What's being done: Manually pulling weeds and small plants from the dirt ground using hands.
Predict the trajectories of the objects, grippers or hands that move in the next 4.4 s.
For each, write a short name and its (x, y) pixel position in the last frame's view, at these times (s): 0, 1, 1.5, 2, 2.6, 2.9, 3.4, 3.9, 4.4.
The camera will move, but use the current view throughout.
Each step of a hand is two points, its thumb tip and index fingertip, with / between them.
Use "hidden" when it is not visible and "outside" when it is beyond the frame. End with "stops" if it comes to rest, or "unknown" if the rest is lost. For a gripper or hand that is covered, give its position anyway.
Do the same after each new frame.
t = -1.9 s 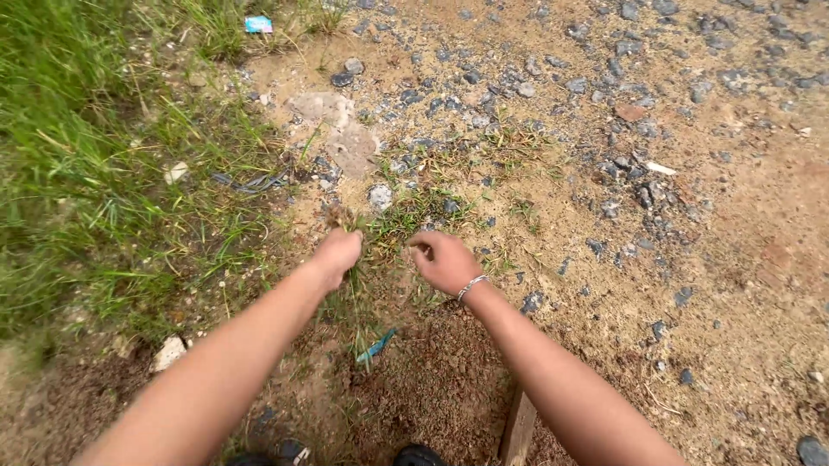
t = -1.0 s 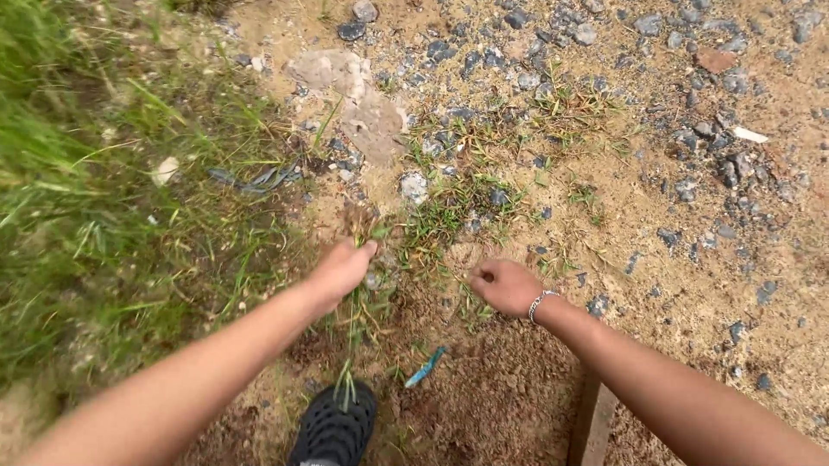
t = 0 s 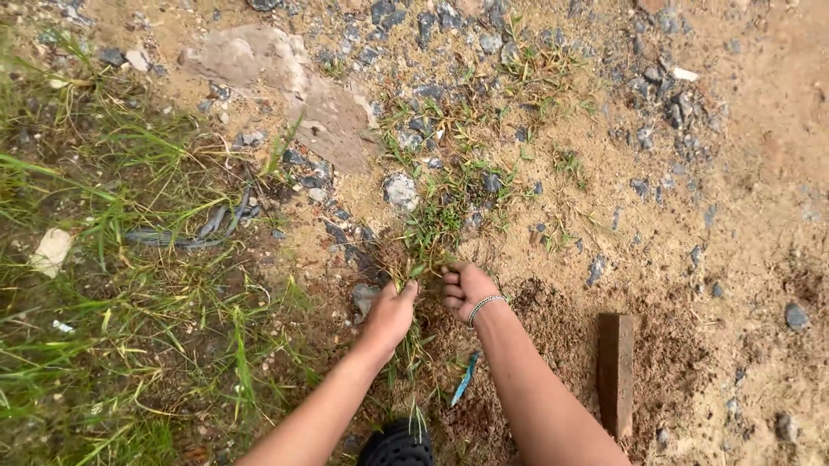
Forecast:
bunch of green weeds with roots: (402, 282) (413, 263) (416, 250) (413, 251) (397, 287) (368, 276) (368, 273) (379, 273) (383, 272)
left hand: (411, 283)/(416, 293) (422, 253)/(427, 276) (430, 244)/(430, 255) (427, 245)/(418, 257) (416, 276)/(417, 281) (379, 265)/(386, 280) (381, 268)/(387, 279) (395, 270)/(393, 281) (399, 270)/(402, 285)
right hand: (452, 264)/(449, 270) (458, 255)/(452, 275) (449, 264)/(454, 279) (444, 237)/(433, 229) (419, 293)/(416, 283) (418, 282)/(433, 229) (407, 257)/(428, 242) (420, 244)/(428, 248) (434, 247)/(448, 246)

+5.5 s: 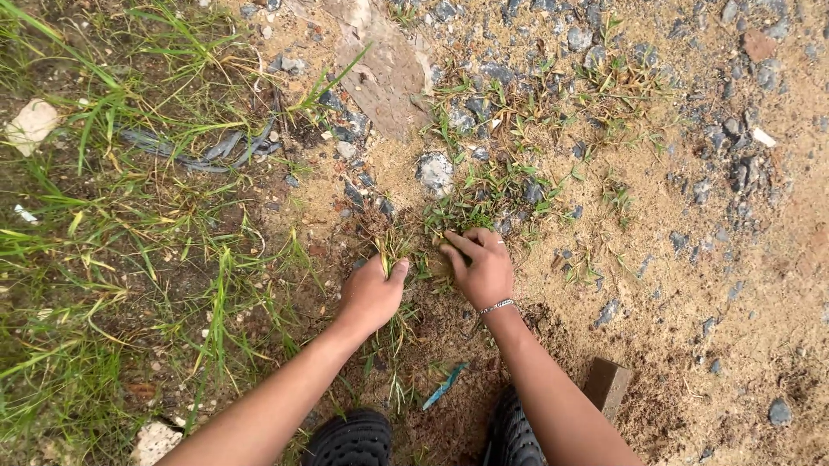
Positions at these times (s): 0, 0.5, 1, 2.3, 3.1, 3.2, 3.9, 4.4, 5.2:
bunch of green weeds with roots: (389, 256) (391, 255) (403, 269) (424, 289) (346, 241) (356, 247) (381, 264) (432, 220) (372, 232)
left hand: (404, 261)/(400, 271) (406, 260)/(403, 270) (416, 273)/(425, 293) (438, 299)/(436, 302) (366, 241)/(369, 248) (376, 252)/(376, 258) (398, 275)/(400, 288) (433, 242)/(432, 238) (387, 244)/(386, 242)
right hand: (443, 249)/(449, 234) (458, 240)/(462, 243) (453, 263)/(455, 267) (466, 315)/(464, 308) (438, 268)/(471, 264) (441, 251)/(460, 256) (446, 263)/(447, 286) (462, 228)/(461, 250) (442, 227)/(448, 224)

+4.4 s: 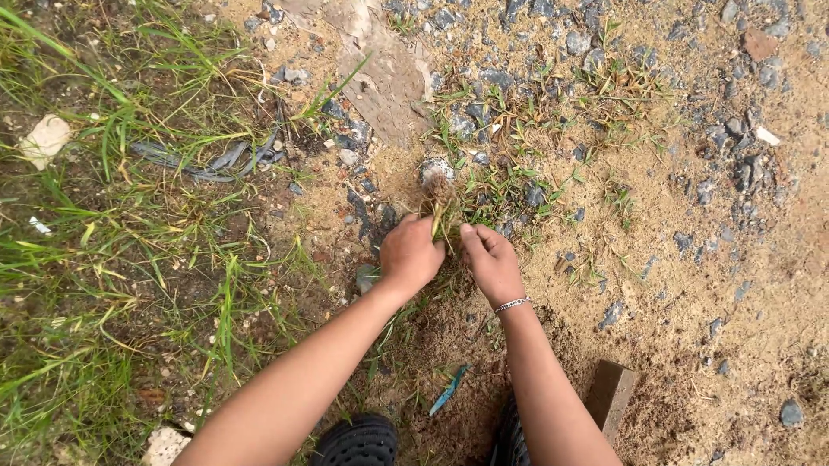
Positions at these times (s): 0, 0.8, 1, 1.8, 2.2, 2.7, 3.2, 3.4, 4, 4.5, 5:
bunch of green weeds with roots: (435, 223) (376, 236) (380, 239) (404, 265) (400, 233) (409, 239) (439, 261) (430, 251) (391, 240) (413, 248) (410, 251)
left hand: (437, 245)/(435, 241) (391, 248)/(389, 245) (397, 249)/(393, 243) (424, 272)/(417, 268) (420, 234)/(425, 239) (426, 250)/(429, 246) (460, 268)/(462, 272) (448, 255)/(455, 257) (412, 240)/(411, 254) (433, 256)/(433, 263) (428, 258)/(428, 261)
right hand: (464, 230)/(465, 252) (445, 230)/(451, 226) (456, 232)/(456, 234) (435, 277)/(436, 277) (465, 243)/(491, 204) (486, 233)/(477, 228) (487, 266)/(484, 258) (458, 262)/(458, 241) (470, 222)/(474, 223) (504, 238)/(503, 237) (493, 211)/(500, 207)

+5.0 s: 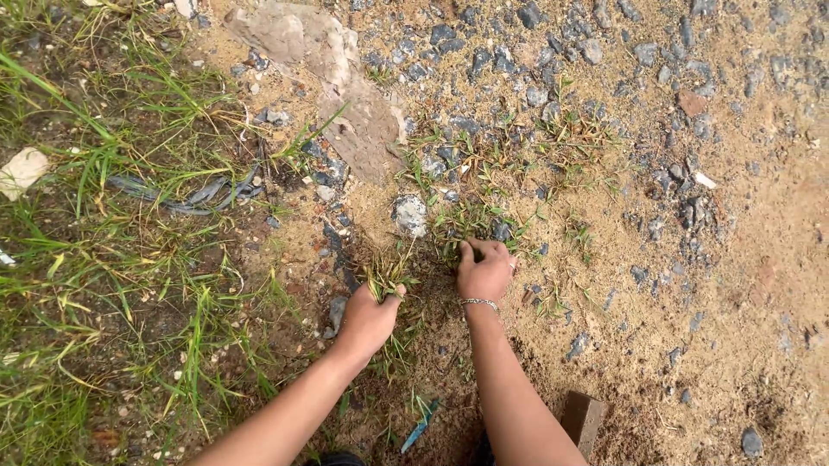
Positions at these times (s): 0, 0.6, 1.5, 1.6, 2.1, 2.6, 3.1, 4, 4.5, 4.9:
bunch of green weeds with roots: (383, 282) (384, 281) (390, 279) (386, 277) (376, 269) (363, 283) (363, 287) (358, 297) (341, 304) (309, 288)
left hand: (401, 289)/(402, 293) (399, 294)/(396, 292) (401, 283)/(407, 291) (398, 277)/(403, 286) (391, 260)/(390, 260) (378, 275)/(361, 282) (380, 283)/(364, 290) (376, 301)/(365, 301) (361, 300)/(358, 297) (333, 284)/(322, 272)
right hand: (464, 245)/(471, 241) (471, 266)/(470, 263) (435, 288)/(434, 287) (411, 298)/(412, 293) (416, 285)/(418, 282) (437, 249)/(446, 255) (427, 252)/(439, 260) (424, 293)/(424, 305) (372, 319)/(377, 331) (380, 276)/(385, 259)

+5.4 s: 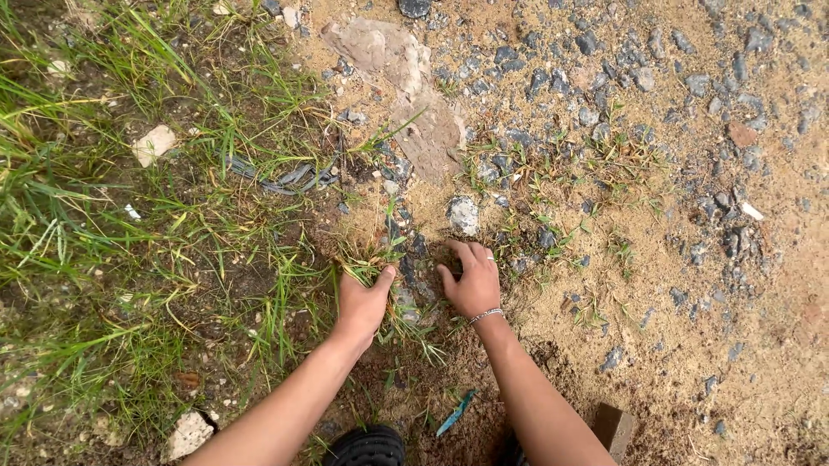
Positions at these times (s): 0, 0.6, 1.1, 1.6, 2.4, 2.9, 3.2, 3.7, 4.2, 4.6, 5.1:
bunch of green weeds with roots: (369, 269) (373, 270) (376, 270) (378, 278) (384, 281) (387, 260) (480, 232) (652, 253) (544, 297) (553, 310) (557, 313)
left hand: (393, 269)/(379, 261) (394, 270)/(383, 260) (399, 271)/(373, 269) (401, 278)/(359, 285) (406, 285)/(397, 285) (409, 262)/(401, 260) (501, 242)/(500, 235) (683, 271)/(673, 271) (559, 306)/(553, 307) (568, 315)/(560, 311) (572, 317)/(566, 312)
right hand: (443, 266)/(449, 252) (447, 254)/(457, 252) (444, 250)/(463, 256) (441, 256)/(446, 267) (436, 254)/(442, 262) (451, 255)/(458, 265) (511, 246)/(513, 264) (672, 283)/(683, 285) (588, 308)/(609, 311) (585, 308)/(596, 314) (589, 314)/(604, 328)

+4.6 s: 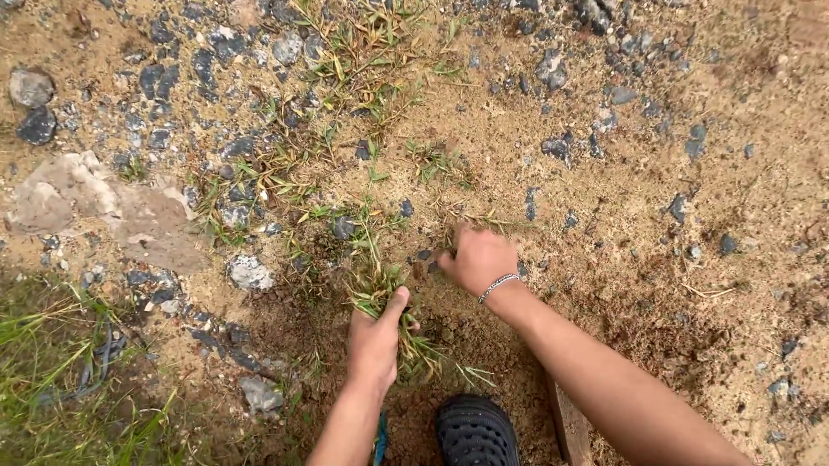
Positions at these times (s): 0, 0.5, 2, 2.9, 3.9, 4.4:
bunch of green weeds with roots: (383, 298) (390, 297) (394, 283) (422, 231) (433, 229) (405, 239)
left hand: (401, 291)/(400, 286) (409, 289)/(409, 282) (416, 279)/(417, 280) (447, 227)/(432, 244) (448, 230)/(440, 243) (417, 236)/(415, 247)
right hand: (439, 252)/(465, 242) (435, 265)/(478, 253) (462, 224)/(461, 240) (472, 230)/(476, 214) (463, 249)/(456, 246) (469, 245)/(461, 251)

